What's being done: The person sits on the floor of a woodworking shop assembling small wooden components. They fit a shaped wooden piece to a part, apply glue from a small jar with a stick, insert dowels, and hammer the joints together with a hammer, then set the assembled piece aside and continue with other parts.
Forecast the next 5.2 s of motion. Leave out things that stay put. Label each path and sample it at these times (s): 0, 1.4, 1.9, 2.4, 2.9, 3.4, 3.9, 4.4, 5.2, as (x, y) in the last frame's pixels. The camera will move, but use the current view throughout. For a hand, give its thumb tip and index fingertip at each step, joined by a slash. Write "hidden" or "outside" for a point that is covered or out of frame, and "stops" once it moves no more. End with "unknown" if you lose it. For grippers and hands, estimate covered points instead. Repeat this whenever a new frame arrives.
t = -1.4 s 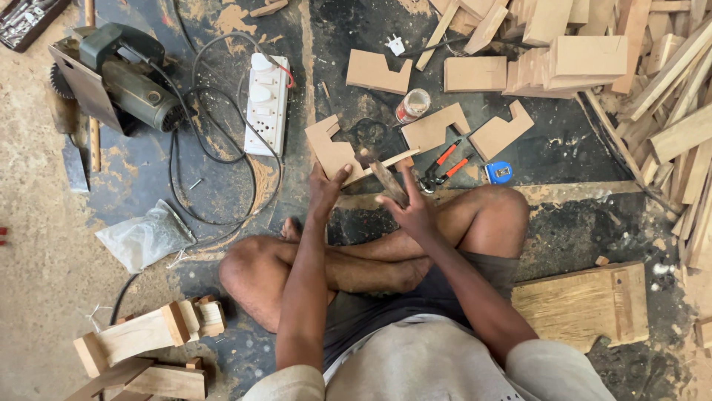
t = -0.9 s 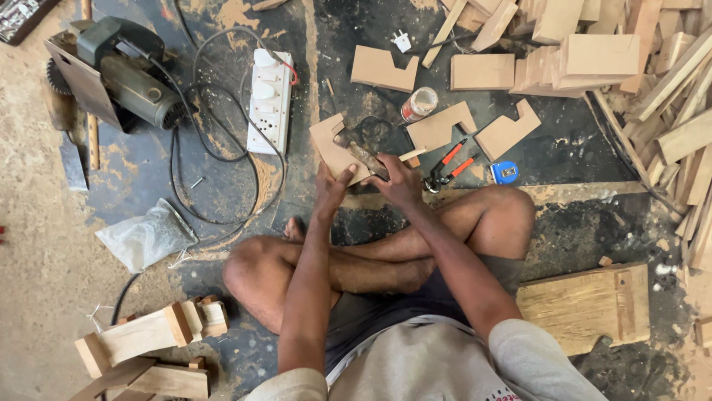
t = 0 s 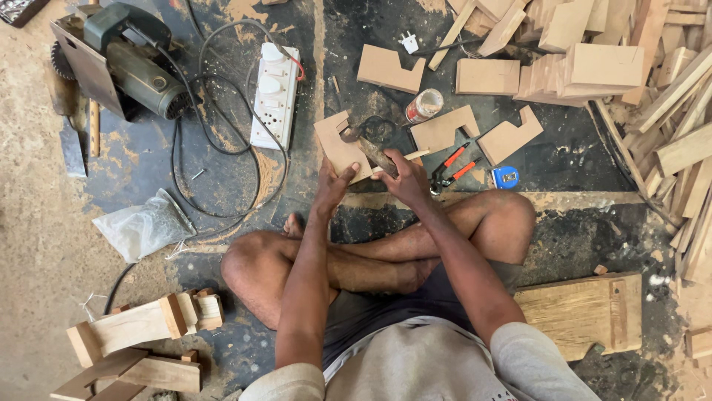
wooden-handled hammer: (375, 154) (383, 188) (392, 184) (412, 193) (385, 186) (410, 189) (384, 187) (404, 188) (385, 185)
right hand: (373, 171)/(384, 149) (392, 216)/(393, 185) (395, 210)/(400, 182) (406, 209)/(422, 184) (395, 216)/(396, 187) (408, 213)/(422, 191) (394, 215)/(394, 184) (404, 211)/(417, 187) (397, 213)/(395, 186)

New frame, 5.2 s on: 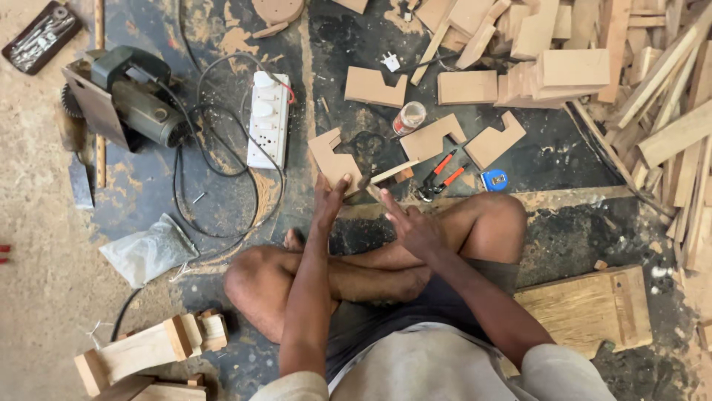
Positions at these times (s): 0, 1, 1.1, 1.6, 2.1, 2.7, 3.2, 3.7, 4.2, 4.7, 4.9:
wooden-handled hammer: (377, 194) (376, 201) (364, 204) (397, 242) (405, 244) (415, 247) stops
wooden assembly with notched side panels: (355, 179) (358, 180) (358, 179) (357, 184) (365, 202) (369, 224) (376, 243) (362, 269) (349, 287) (299, 305) (237, 391)
left hand: (348, 176)/(339, 169) (336, 172)/(343, 172) (335, 173)/(343, 173) (323, 182)/(332, 183) (316, 226)/(323, 219) (329, 271)/(332, 254) (363, 320)/(355, 301) (333, 368)/(318, 365) outside outside outside
right hand: (391, 221)/(386, 194) (383, 219)/(385, 196) (377, 225)/(369, 198) (405, 258)/(410, 239) (391, 253)/(426, 194) (370, 273)/(412, 206) (383, 317)/(382, 227) (362, 309)/(363, 237) (348, 315)/(348, 249) (326, 346)/(307, 324) (328, 338)/(306, 308)

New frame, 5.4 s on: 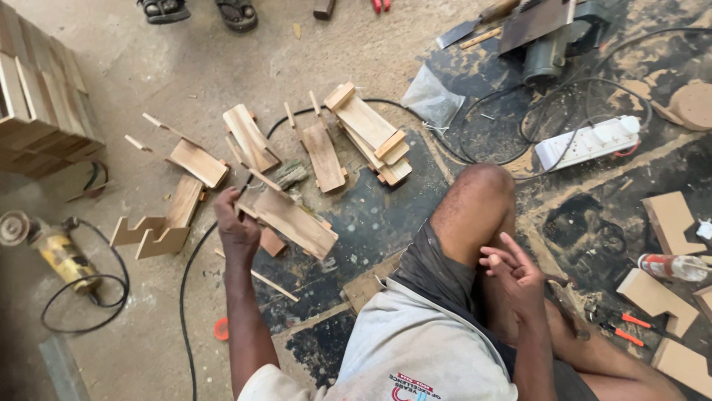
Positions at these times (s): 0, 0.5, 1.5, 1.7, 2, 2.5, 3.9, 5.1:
wooden assembly with notched side panels: (285, 216) (247, 215) (251, 216) (251, 216) (251, 216) (251, 216) hidden hidden
wooden board with two cross blocks: (365, 121) (365, 121) (360, 120) (359, 114) (370, 87) (507, 197) (571, 242) (562, 233)
left hand: (248, 207)/(237, 192) (216, 227)/(187, 221) (381, 136)/(394, 123) (367, 124)/(390, 105) (384, 110)/(360, 63) (474, 188)/(493, 138) (541, 242)/(555, 229) (528, 218)/(559, 214)
right hand: (494, 259)/(502, 234) (504, 256)/(512, 237) (532, 276)/(540, 261) (531, 276)/(540, 261) (530, 267)/(539, 251) (580, 247)/(562, 221) (582, 248)/(607, 257) (701, 268)/outside

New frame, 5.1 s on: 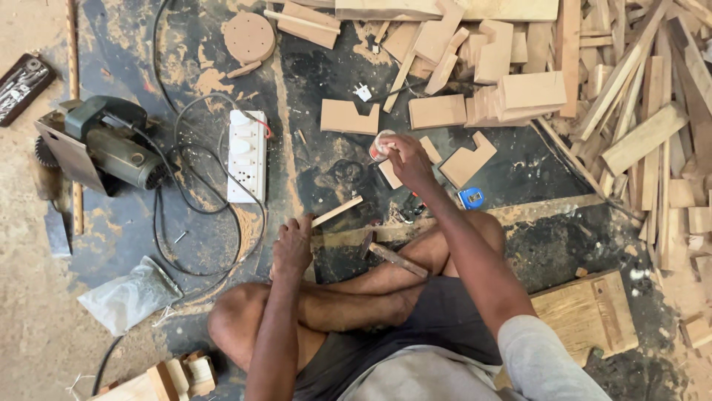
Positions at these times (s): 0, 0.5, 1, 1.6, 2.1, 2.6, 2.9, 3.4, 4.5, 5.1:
thin wooden glue stick: (388, 146) (402, 138) (400, 141) (431, 145) (390, 195) (386, 201) (387, 199) (388, 200) (421, 161) (390, 147)
right hand: (386, 148)/(387, 137) (400, 139)/(401, 134) (402, 136)/(402, 134) (453, 142)/(449, 142) (415, 191)/(412, 190) (403, 197)/(402, 195) (406, 196)/(406, 192) (405, 193)/(406, 192) (449, 160)/(456, 157) (391, 146)/(395, 141)

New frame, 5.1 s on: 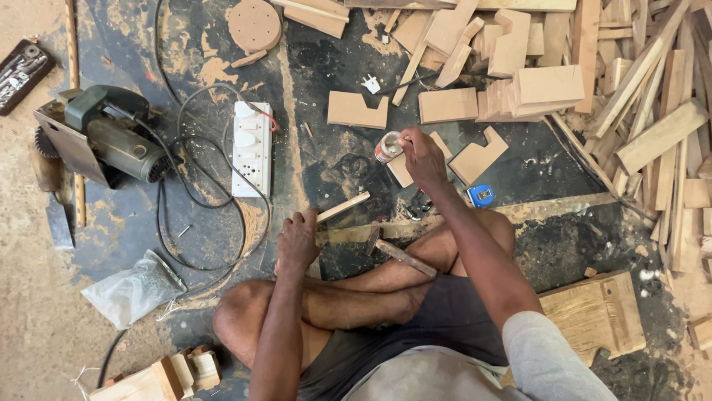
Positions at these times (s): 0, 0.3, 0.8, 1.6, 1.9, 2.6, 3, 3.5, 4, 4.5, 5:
thin wooden glue stick: (400, 143) (406, 142) (431, 139) (430, 168) (393, 193) (396, 194) (402, 192) (402, 192) (404, 193) (434, 150) (405, 134)
right hand: (401, 141)/(406, 136) (405, 140)/(411, 135) (452, 131)/(456, 129) (454, 161)/(461, 160) (411, 190)/(418, 183) (410, 191)/(418, 185) (418, 189)/(426, 184) (418, 189)/(425, 184) (418, 189)/(420, 188) (454, 149)/(463, 148) (404, 152)/(432, 122)

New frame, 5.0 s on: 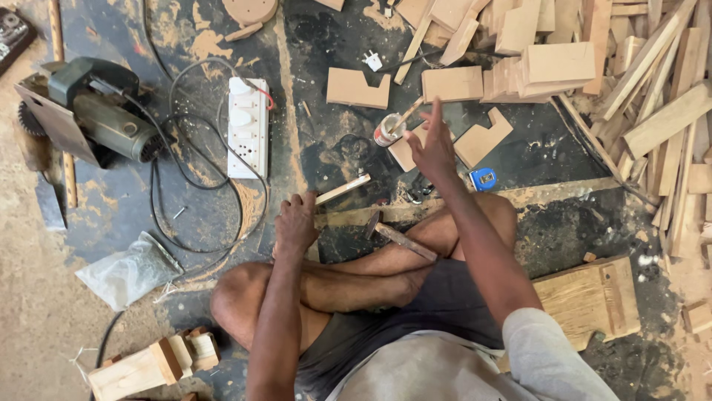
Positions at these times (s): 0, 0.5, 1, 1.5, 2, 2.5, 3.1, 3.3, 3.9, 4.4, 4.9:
right hand: (407, 132)/(436, 101) (361, 215)/(368, 170) (374, 212)/(375, 172) (368, 216)/(374, 173) (352, 227)/(360, 180) (345, 230)/(352, 181) (352, 223)/(358, 179) (356, 222)/(361, 176) (383, 167)/(393, 137) (394, 142)/(398, 136) (393, 143)/(400, 123)

